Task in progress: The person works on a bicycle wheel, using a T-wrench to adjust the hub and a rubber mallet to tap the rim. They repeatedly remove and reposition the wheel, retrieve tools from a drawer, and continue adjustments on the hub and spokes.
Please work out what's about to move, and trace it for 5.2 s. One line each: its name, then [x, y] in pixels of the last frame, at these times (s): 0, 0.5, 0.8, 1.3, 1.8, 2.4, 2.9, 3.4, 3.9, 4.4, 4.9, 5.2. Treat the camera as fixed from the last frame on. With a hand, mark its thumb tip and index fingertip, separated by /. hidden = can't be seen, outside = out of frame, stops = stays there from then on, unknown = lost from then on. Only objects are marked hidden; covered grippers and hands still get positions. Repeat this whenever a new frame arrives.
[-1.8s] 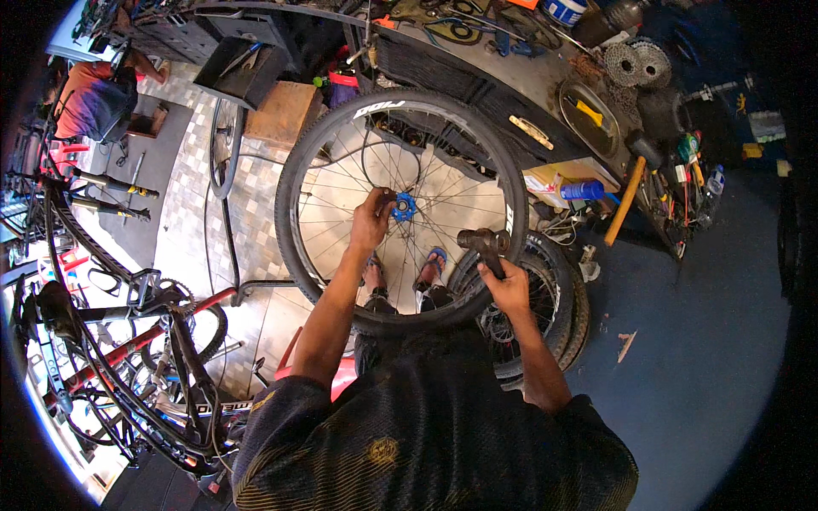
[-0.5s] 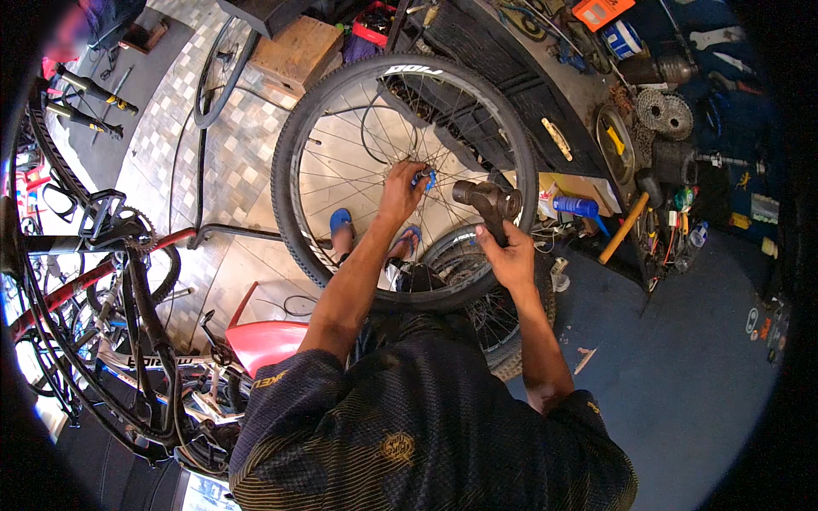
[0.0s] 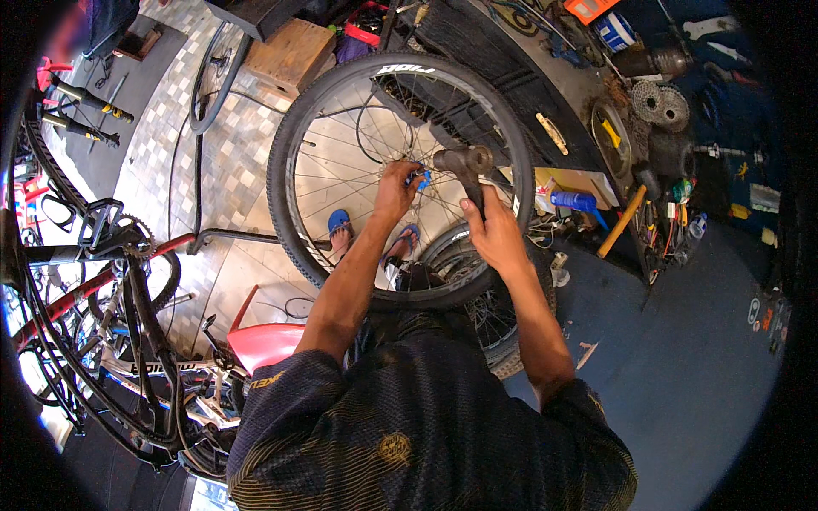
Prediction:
rusty metal hammer: [468, 174] [447, 169] [484, 168] [482, 180] [493, 204] [485, 203] [461, 188] [448, 162] [454, 172] [491, 193] [488, 193] [477, 182]
short metal punch rod: [415, 172] [412, 173] [412, 173] [390, 151] [406, 171] stops
left hand: [423, 179]/[418, 167] [422, 179]/[415, 167] [421, 180]/[415, 167] [399, 163]/[397, 153] [410, 177]/[412, 168] [411, 177]/[415, 170] [406, 179]/[414, 168] [401, 183]/[415, 168] [406, 179]/[412, 168] [407, 171]/[409, 163] [407, 175]/[413, 165] [402, 176]/[413, 166]
right hand: [465, 203]/[476, 193] [451, 192]/[464, 183] [463, 192]/[477, 186] [477, 204]/[485, 198] [490, 226]/[498, 219] [483, 228]/[491, 218] [460, 216]/[470, 207] [451, 193]/[466, 184] [456, 200]/[469, 197] [487, 215]/[496, 213] [485, 215]/[492, 215] [475, 208]/[484, 203]

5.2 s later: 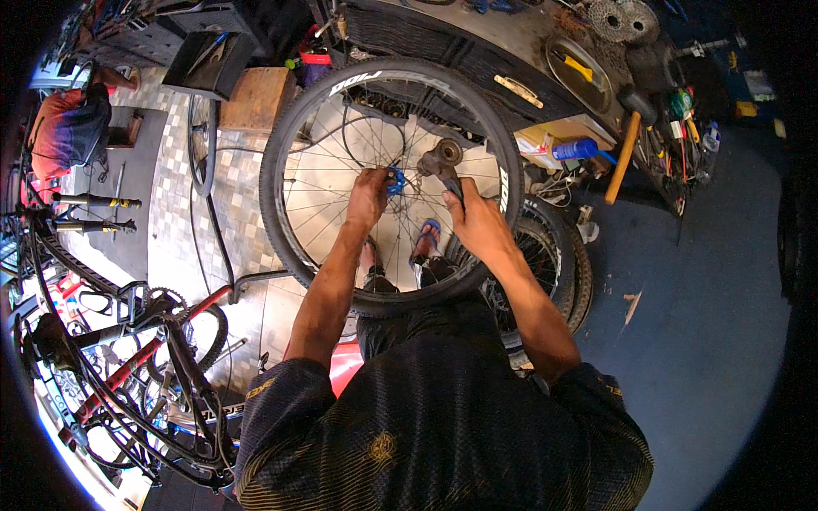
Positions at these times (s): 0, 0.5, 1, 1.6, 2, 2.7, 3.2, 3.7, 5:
bicycle wheel with blue hub: [392, 184] [390, 185] [390, 183] [391, 187] [390, 185] [392, 182] [393, 183] [392, 186] [434, 180]
rusty metal hammer: [445, 169] [405, 174] [441, 146] [433, 161] [397, 179] [439, 156] [422, 150] [408, 175] [646, 173]
short metal punch rod: [387, 176] [379, 175] [372, 173] [383, 182] [384, 180] [386, 176] [387, 177] hidden [451, 95]
left hand: [383, 183]/[391, 171] [384, 194]/[390, 175] [376, 178]/[375, 171] [383, 190]/[386, 180] [383, 188]/[387, 178] [387, 183]/[390, 173] [385, 183]/[389, 172] [375, 186]/[381, 174] [458, 99]/[451, 87]
right hand: [450, 195]/[460, 187] [406, 192]/[422, 180] [440, 170]/[454, 170] [435, 189]/[449, 181] [405, 201]/[420, 188] [438, 182]/[452, 179] [427, 181]/[443, 173] [417, 200]/[429, 191] [634, 172]/[651, 155]

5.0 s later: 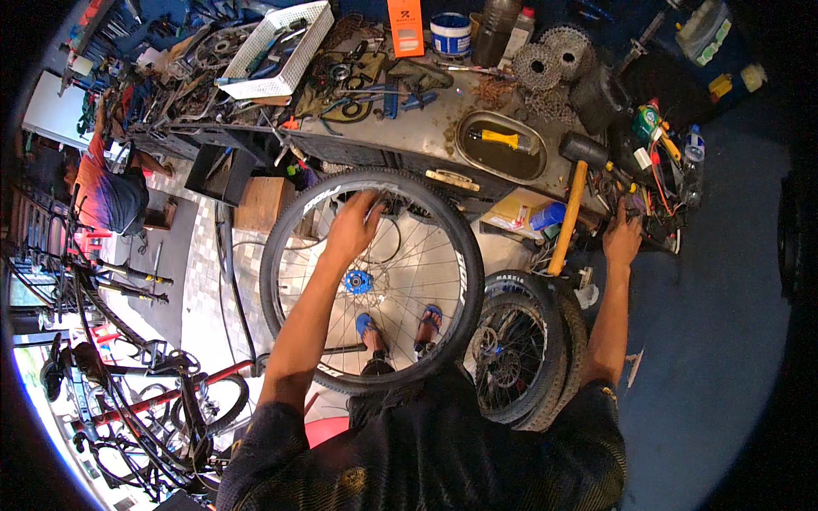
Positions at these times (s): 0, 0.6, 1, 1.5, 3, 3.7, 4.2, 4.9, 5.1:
bicycle wheel with blue hub: [367, 280] [367, 279] [370, 278] [365, 288] [322, 263] [333, 263] [274, 177] stops
rusty metal hammer: [622, 220] [622, 242] [622, 242] [622, 242] hidden hidden hidden hidden hidden
short metal punch rod: [373, 204] [348, 313] [340, 358] [325, 363] hidden hidden hidden [248, 143] [249, 147]
left hand: [379, 207]/[374, 197] [375, 203]/[359, 189] [361, 363]/[345, 351] [356, 369]/[341, 363] [309, 265]/[320, 280] [341, 311]/[354, 318] [228, 161]/[224, 156] [253, 142]/[253, 139] [259, 144]/[255, 142]
right hand: [610, 223]/[625, 198] [507, 280]/[523, 259] [474, 269]/[474, 271] [475, 277]/[481, 279] [321, 61]/[324, 52] [310, 44]/[307, 41] [268, 52]/[269, 46] [293, 57]/[290, 53] [307, 79]/[303, 75]

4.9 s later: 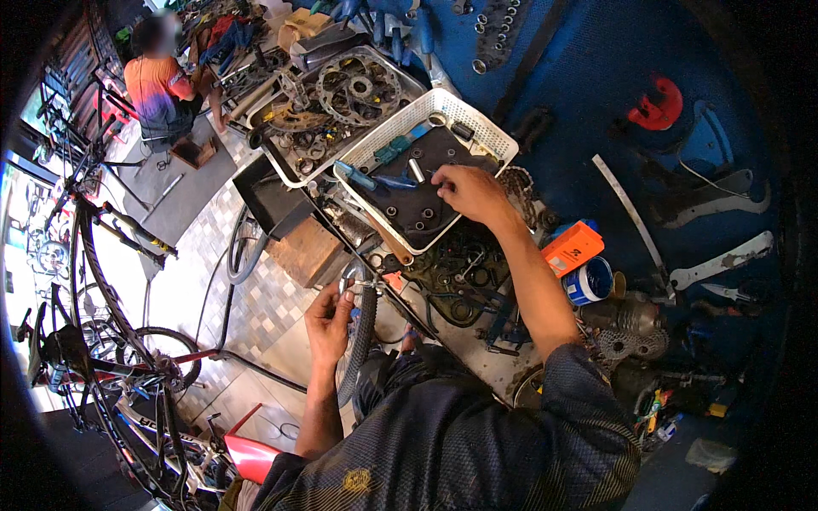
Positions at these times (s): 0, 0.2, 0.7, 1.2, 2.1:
short metal punch rod: [343, 287] [342, 292] [340, 298] [342, 299] [412, 327]
small dark metal socket: [391, 211] [391, 211] [391, 210] [401, 194] [440, 193]
left hand: [351, 294]/[350, 283] [355, 302]/[351, 286] [351, 305]/[348, 296] [353, 306]/[350, 295] [415, 335]/[412, 319]
right hand: [441, 194]/[439, 181] [436, 218]/[433, 203] [403, 220]/[394, 202] [407, 204]/[399, 189] [440, 197]/[440, 181]

